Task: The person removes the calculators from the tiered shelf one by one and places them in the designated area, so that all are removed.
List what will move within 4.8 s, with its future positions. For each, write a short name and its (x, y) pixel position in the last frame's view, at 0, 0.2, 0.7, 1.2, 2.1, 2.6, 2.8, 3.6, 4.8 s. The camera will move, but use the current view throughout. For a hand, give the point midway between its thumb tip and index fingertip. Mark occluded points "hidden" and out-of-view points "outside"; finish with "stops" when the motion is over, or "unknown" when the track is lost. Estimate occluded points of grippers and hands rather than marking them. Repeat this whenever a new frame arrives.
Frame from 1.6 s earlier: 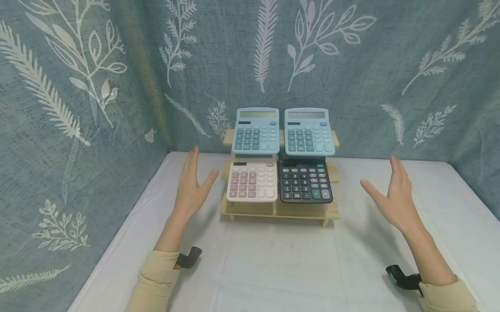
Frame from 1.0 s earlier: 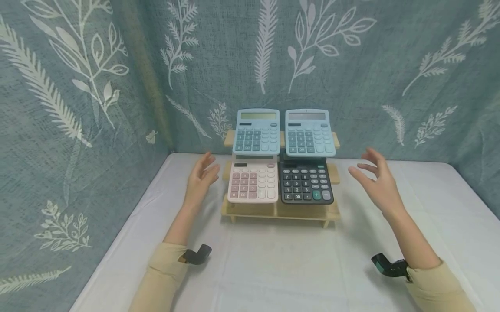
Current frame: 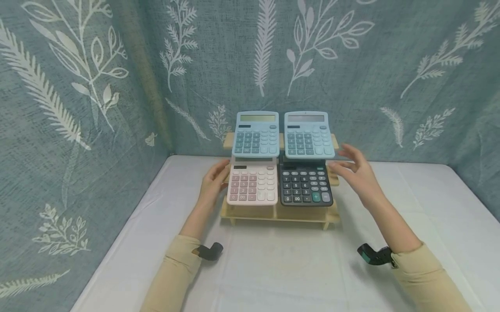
light blue calculator: (309, 135) (309, 135) (309, 135) (309, 135) (308, 135) (309, 136) (309, 136) (314, 142) (330, 157)
right hand: (325, 153) (323, 152) (320, 150) (318, 147) (313, 144) (313, 145) (313, 146) (319, 152) (336, 168)

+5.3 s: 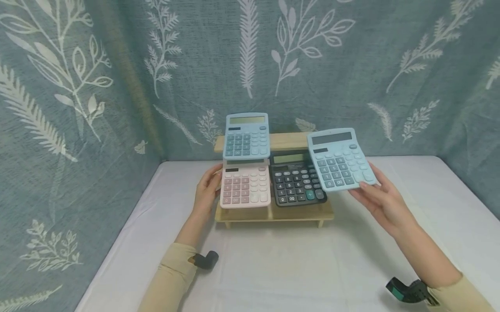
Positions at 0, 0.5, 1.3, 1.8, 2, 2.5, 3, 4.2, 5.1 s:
light blue calculator: (341, 159) (364, 160) (378, 163) (378, 166) (378, 167) (376, 170) (373, 172) (373, 176) (373, 177)
right hand: (347, 171) (369, 174) (382, 176) (381, 176) (381, 176) (377, 178) (374, 179) (380, 186) (382, 189)

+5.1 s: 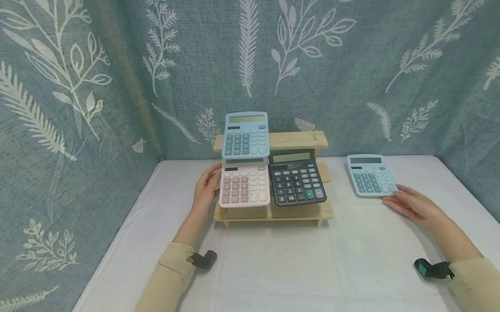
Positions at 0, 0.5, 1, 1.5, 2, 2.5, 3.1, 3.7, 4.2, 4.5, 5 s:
right hand: (380, 188) (382, 190) (380, 189) (362, 183) (341, 168) (309, 161) (280, 156) (266, 151) (262, 149) (259, 147) (255, 145)

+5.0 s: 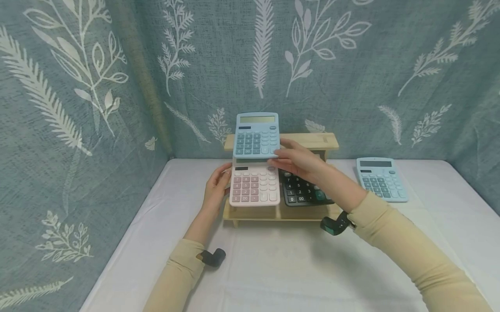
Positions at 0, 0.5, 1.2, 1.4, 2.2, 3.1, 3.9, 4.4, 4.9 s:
light blue calculator: (257, 135) (257, 135) (257, 136) (259, 137) (262, 140) (273, 146) (293, 150) (307, 157) (326, 160)
right hand: (265, 146) (265, 145) (264, 147) (265, 148) (269, 153) (280, 160) (301, 165) (316, 172) (336, 174)

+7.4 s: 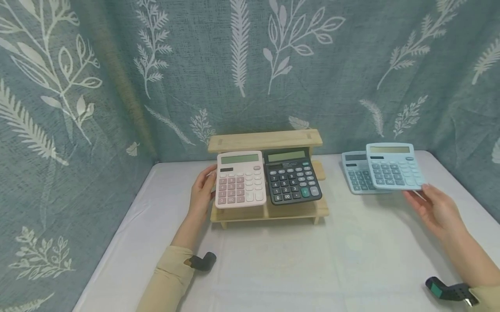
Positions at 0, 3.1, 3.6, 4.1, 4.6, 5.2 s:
light blue calculator: (395, 166) (410, 171) stops

